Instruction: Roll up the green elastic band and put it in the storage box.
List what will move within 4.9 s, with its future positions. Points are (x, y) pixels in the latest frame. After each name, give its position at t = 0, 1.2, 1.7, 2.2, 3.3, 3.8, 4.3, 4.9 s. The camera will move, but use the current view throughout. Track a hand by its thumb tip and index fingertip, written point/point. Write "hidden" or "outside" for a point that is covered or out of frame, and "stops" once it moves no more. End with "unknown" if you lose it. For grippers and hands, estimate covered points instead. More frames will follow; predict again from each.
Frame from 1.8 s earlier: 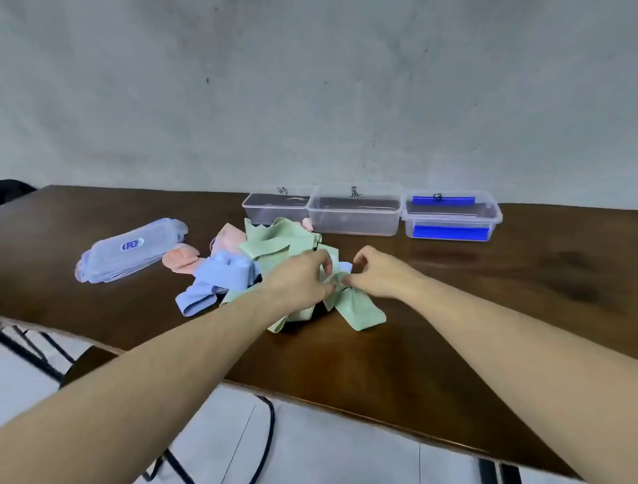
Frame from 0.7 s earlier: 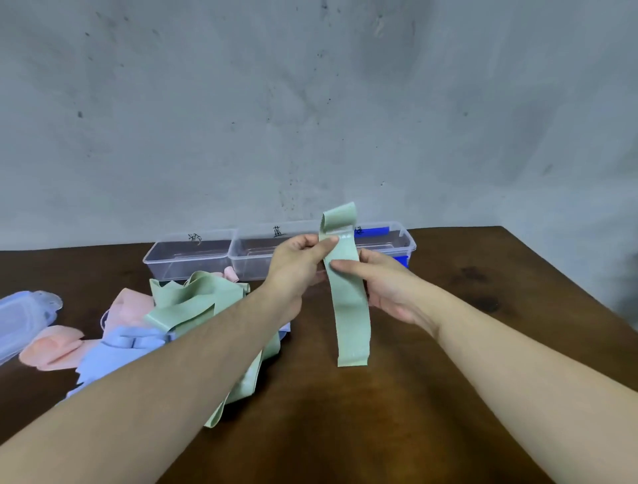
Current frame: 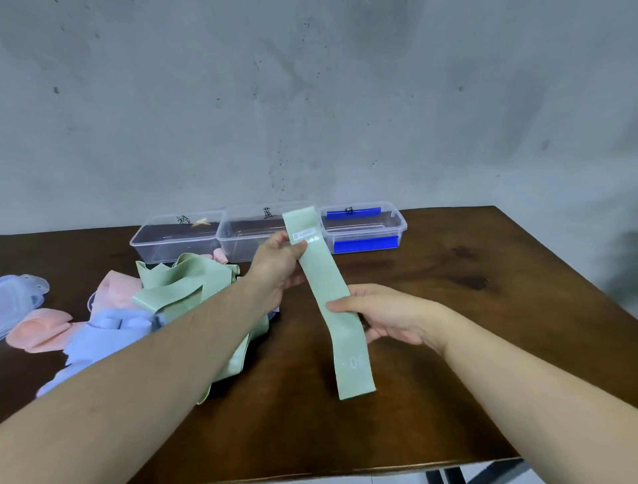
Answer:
green elastic band: (334, 299) (342, 331) (351, 335) stops
left hand: (304, 241)/(306, 235) (330, 309)/(333, 302) (356, 418)/(356, 395) (357, 415)/(360, 400) (357, 416)/(365, 415) (352, 412)/(360, 411) (359, 412)/(360, 409) (354, 405)/(358, 402)
right hand: (325, 305)/(319, 303) (347, 343)/(344, 342) (360, 405)/(349, 372) (370, 403)/(365, 399) (374, 411)/(366, 407) (371, 419)/(364, 409) (372, 412)/(366, 404) (369, 394)/(362, 394)

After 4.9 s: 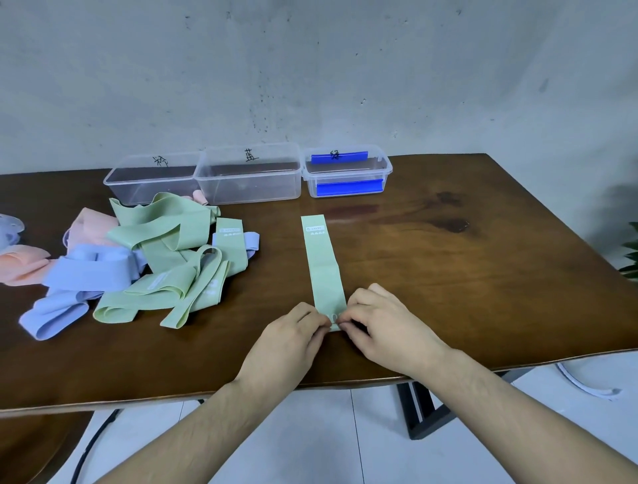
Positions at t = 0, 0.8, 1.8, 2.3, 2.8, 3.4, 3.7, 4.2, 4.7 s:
left hand: (326, 330)/(330, 328) (324, 329)/(327, 323) (322, 317)/(326, 306) (319, 310)/(324, 300) (322, 337)/(323, 328) (324, 332)/(326, 315) (322, 329)/(325, 317) (320, 322)/(326, 313) (321, 316)/(326, 303)
right hand: (340, 321)/(334, 322) (340, 324)/(331, 315) (338, 313)/(329, 296) (337, 308)/(328, 290) (343, 332)/(333, 320) (341, 330)/(333, 318) (339, 327)/(331, 311) (340, 323)/(330, 307) (341, 316)/(330, 301)

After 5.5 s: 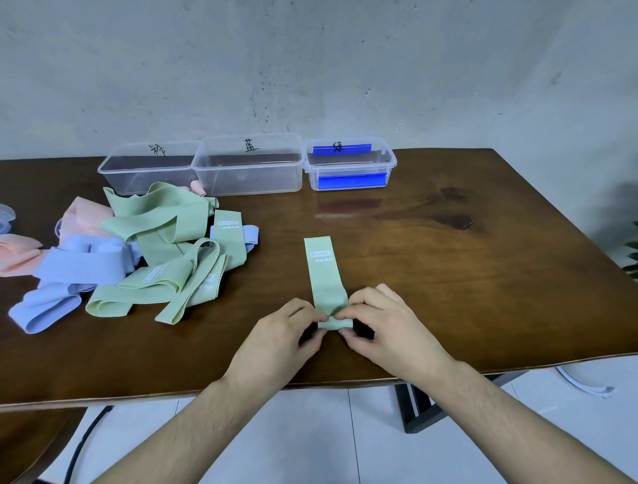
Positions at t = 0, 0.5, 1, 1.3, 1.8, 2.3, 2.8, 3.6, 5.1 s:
green elastic band: (326, 284) (327, 281) (326, 278) (325, 276) (325, 274) (326, 274) (326, 269) (325, 266) (330, 287)
left hand: (322, 335)/(325, 322) (324, 329)/(326, 316) (323, 321)/(327, 310) (320, 322)/(327, 307) (322, 313)/(324, 305) (324, 309)/(327, 296) (323, 300)/(326, 283) (319, 292)/(323, 276) (321, 310)/(325, 290)
right hand: (343, 331)/(335, 316) (343, 323)/(335, 309) (339, 315)/(331, 298) (327, 310)/(323, 278) (326, 307)/(319, 296) (326, 300)/(332, 299) (332, 295)/(328, 282) (333, 290)/(325, 270) (339, 313)/(330, 286)

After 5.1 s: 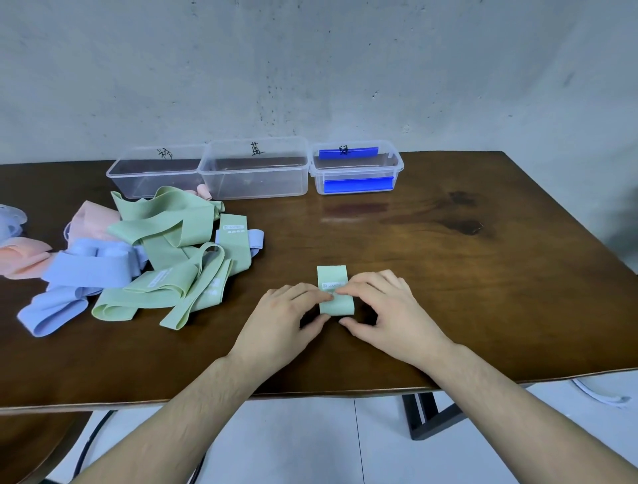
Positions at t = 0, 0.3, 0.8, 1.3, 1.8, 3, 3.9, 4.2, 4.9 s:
green elastic band: (335, 293) (335, 293) (335, 293) (338, 304) (338, 295) (336, 281) (328, 248) (311, 243) (300, 216)
left hand: (325, 317)/(329, 296) (322, 317)/(328, 292) (322, 310)/(329, 291) (326, 319)/(334, 300) (322, 306)/(331, 290) (325, 289)/(329, 267) (318, 251)/(325, 242) (293, 240)/(315, 240) (278, 197)/(289, 202)
right hand: (343, 320)/(335, 292) (340, 310)/(333, 289) (341, 308)/(333, 287) (342, 317)/(336, 298) (340, 302)/(335, 283) (341, 289)/(335, 272) (326, 251)/(332, 235) (297, 255)/(307, 225) (294, 229)/(302, 211)

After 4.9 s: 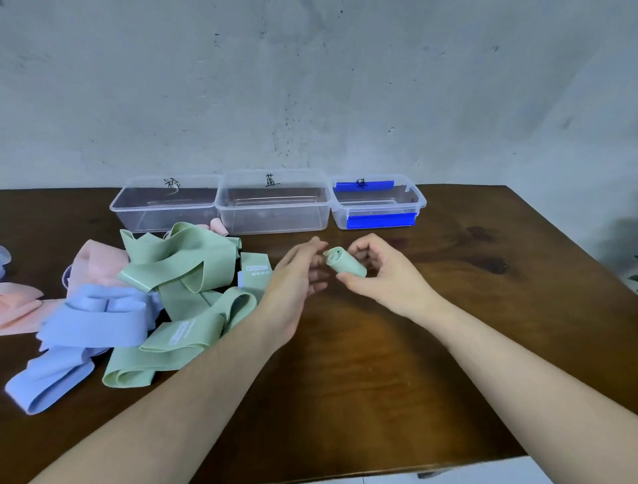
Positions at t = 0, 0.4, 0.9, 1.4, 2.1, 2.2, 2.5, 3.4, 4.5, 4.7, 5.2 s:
green elastic band: (345, 262) (379, 225) (370, 192) (358, 193) (344, 200) stops
green elastic band: (255, 274) (255, 274) (255, 274) (255, 274) (255, 274) (255, 274) (255, 274) (255, 274) (255, 274) (255, 274) (261, 287)
left hand: (320, 242)/(329, 245) (382, 226)/(373, 217) (373, 195)/(361, 188) (337, 172)/(340, 172) (332, 179)/(334, 177) (334, 179)/(335, 177) (335, 181)/(338, 176) (335, 180)/(337, 176) (325, 195)/(323, 194) (292, 249)/(289, 241) (257, 297)/(240, 271)
right hand: (338, 277)/(346, 257) (379, 237)/(378, 219) (383, 198)/(375, 183) (365, 195)/(373, 182) (349, 203)/(356, 192) (350, 201)/(356, 193) (350, 199)/(356, 197) (346, 203)/(352, 201) (325, 213)/(325, 210) (298, 247)/(295, 247) (253, 273)/(262, 259)

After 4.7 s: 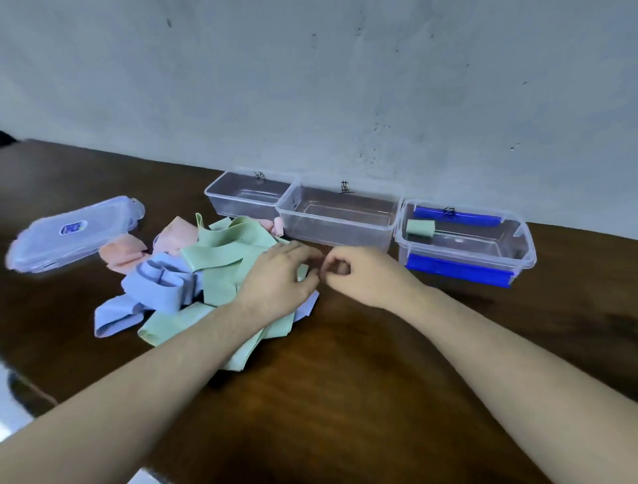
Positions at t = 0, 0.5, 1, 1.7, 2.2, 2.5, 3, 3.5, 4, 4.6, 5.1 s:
green elastic band: (282, 321) (292, 298) (297, 300) (354, 313) (380, 377) (413, 397) (412, 390) (411, 403) (410, 404) (411, 422) (409, 426)
left hand: (314, 273)/(321, 261) (264, 311)/(265, 278) (278, 298)/(286, 281) (343, 269)/(352, 258) (363, 293)/(357, 301) (384, 309)/(391, 297) (408, 319)/(422, 294) (403, 353)/(413, 351) outside outside outside
right hand: (322, 273)/(321, 271) (280, 283)/(300, 270) (293, 284)/(299, 276) (364, 260)/(387, 255) (351, 335)/(354, 337) (370, 421)/(375, 414) (392, 445)/(409, 419) (423, 482)/(419, 451) outside outside outside

